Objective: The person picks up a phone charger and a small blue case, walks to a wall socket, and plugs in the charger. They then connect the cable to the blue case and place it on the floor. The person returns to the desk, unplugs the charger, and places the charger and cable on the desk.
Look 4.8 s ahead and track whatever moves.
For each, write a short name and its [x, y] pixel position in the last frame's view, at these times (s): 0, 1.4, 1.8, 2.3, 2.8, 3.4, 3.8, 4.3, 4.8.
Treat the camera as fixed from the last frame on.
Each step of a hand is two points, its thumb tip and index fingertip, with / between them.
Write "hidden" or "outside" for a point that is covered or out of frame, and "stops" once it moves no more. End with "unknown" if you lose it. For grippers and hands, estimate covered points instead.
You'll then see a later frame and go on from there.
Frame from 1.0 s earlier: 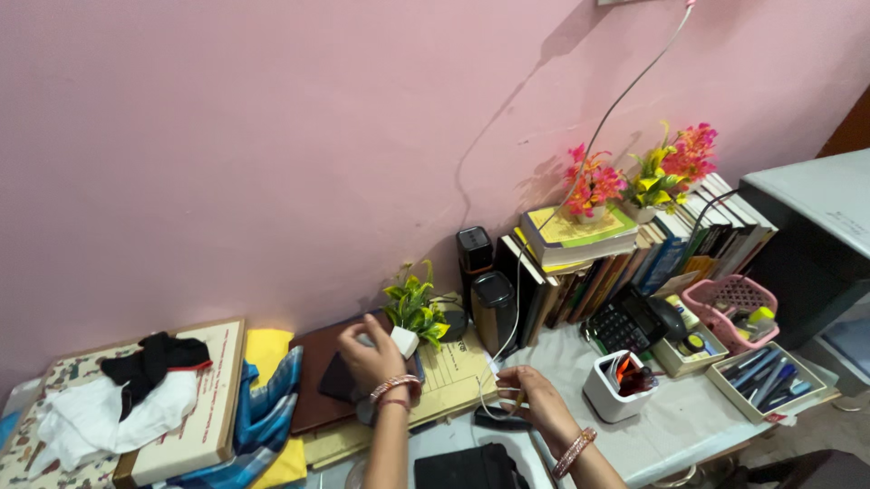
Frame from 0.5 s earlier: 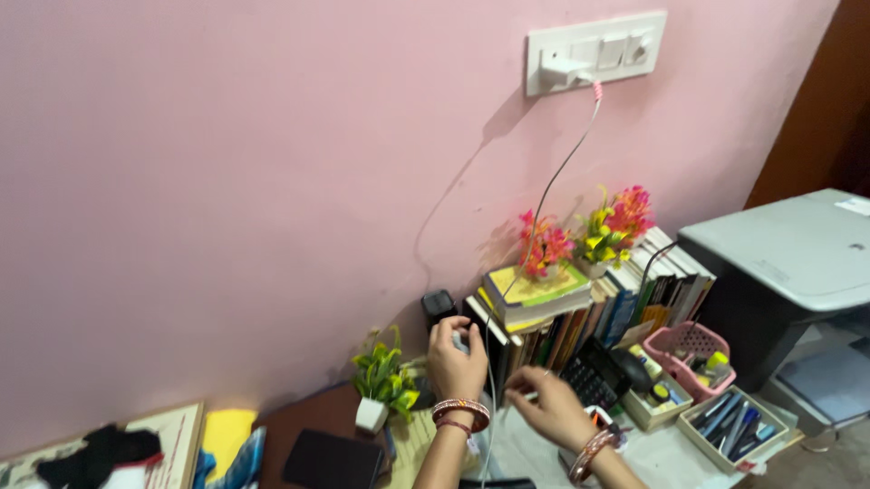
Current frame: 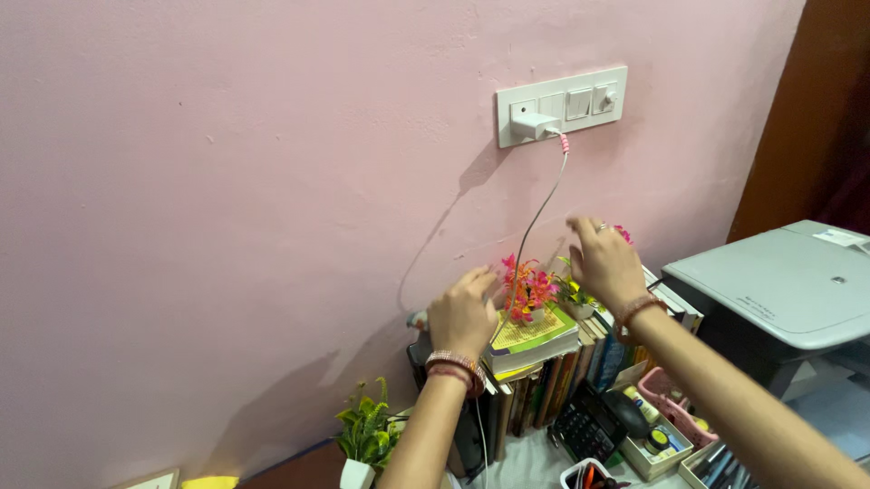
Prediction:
white charger with cable: [533, 125] [525, 123] [526, 123] [523, 120] [520, 125] [503, 192] [447, 256] [254, 312] [285, 444]
grey patterned cloth: [421, 322] [453, 269] [438, 270] [464, 277] [503, 310] [484, 332] [435, 371] [267, 455] outside
left hand: [487, 295]/[495, 274] [465, 251]/[466, 244] [452, 255]/[450, 249] [477, 253]/[477, 248] [517, 210]/[509, 195] [516, 243]/[483, 193] [455, 267]/[428, 257] [274, 317]/[235, 323] [292, 438]/[274, 446]
right hand: [573, 248]/[572, 222] [548, 132]/[542, 133] [551, 130]/[545, 130] [552, 134]/[535, 114] [546, 136]/[535, 131] [527, 195]/[510, 180] [472, 295]/[477, 240] [452, 419]/[446, 406] [375, 382]/[378, 375]

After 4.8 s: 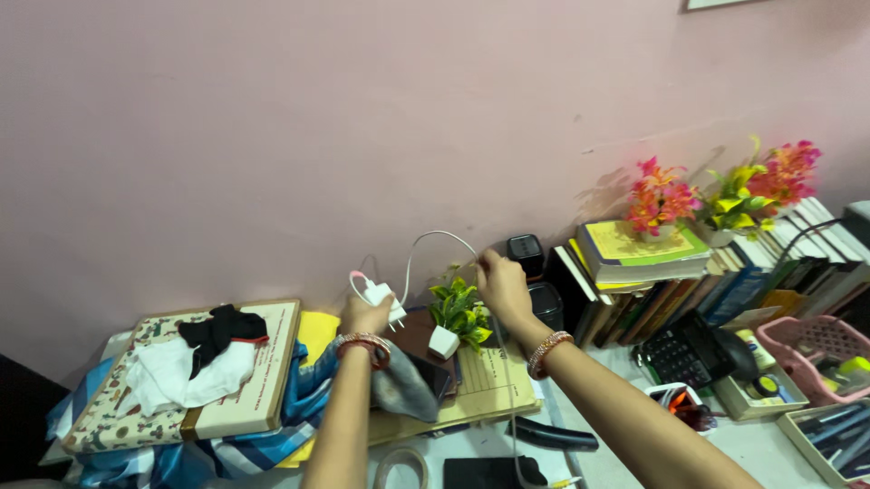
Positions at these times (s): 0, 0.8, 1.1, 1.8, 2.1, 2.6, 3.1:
white charger with cable: [385, 303] [396, 361] [385, 364] stops
grey patterned cloth: [404, 384] [421, 408] [413, 430] [476, 466] outside outside outside
small dark device with black cable: hidden hidden outside outside outside outside [440, 477]
left hand: [392, 299]/[376, 302] [388, 341]/[361, 359] [380, 368]/[374, 374] outside outside outside [416, 463]/[428, 468]
right hand: [476, 265]/[480, 260] [453, 381]/[465, 342] [411, 451]/[422, 387] [478, 469]/[481, 451] [491, 484]/[494, 469] outside outside

